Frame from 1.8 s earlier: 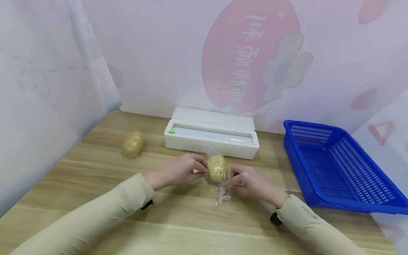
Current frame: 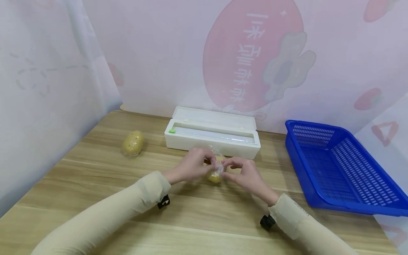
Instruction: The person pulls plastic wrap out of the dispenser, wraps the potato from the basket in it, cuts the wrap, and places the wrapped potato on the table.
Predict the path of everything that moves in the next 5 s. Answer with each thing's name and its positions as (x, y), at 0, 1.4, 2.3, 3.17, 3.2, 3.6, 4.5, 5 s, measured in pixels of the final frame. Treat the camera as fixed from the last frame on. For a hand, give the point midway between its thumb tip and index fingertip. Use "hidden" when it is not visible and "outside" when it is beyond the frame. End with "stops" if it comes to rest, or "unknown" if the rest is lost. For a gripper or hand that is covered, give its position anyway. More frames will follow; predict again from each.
right hand: (214, 170) (211, 162) (212, 165) stops

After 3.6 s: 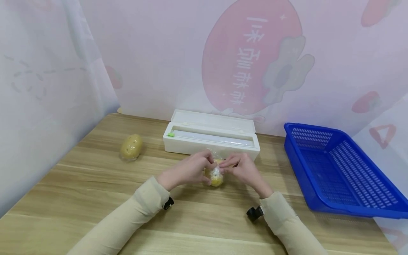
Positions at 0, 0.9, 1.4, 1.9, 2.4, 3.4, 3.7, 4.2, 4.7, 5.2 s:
left hand: (205, 177) (207, 168) (204, 166) (203, 164) (209, 180) (205, 174) (204, 173) (207, 177) (208, 167) (207, 170)

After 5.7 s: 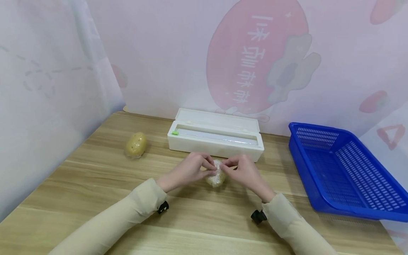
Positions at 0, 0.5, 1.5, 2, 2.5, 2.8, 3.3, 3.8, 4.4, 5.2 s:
left hand: (209, 171) (208, 171) (211, 169) (213, 167) (213, 163) (212, 164) (203, 168) (203, 175) (206, 172) (207, 170)
right hand: (211, 167) (210, 169) (215, 166) (212, 170) (213, 169) (214, 169) (218, 172) (215, 176) (212, 171) (214, 172)

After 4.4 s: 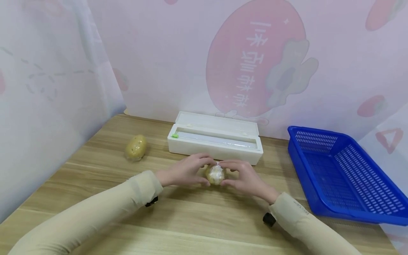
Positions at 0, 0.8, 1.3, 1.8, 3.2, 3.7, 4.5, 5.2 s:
right hand: (211, 174) (214, 175) (215, 165) (213, 175) (210, 175) stops

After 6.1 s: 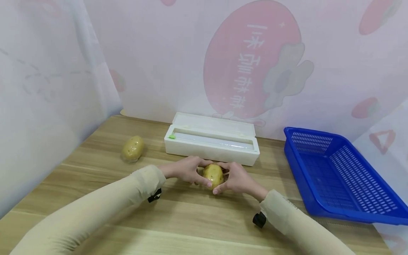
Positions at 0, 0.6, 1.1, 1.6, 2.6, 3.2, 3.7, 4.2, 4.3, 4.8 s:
yellow potato in plastic wrap: (213, 176) (213, 176) (214, 176) (213, 175) (181, 171) (157, 156) (152, 151) (152, 151) (153, 151) (156, 149)
left hand: (206, 173) (207, 173) (207, 173) (207, 172) (176, 168) (151, 155) (147, 149) stops
right hand: (206, 177) (206, 176) (205, 176) (209, 173) (220, 173) stops

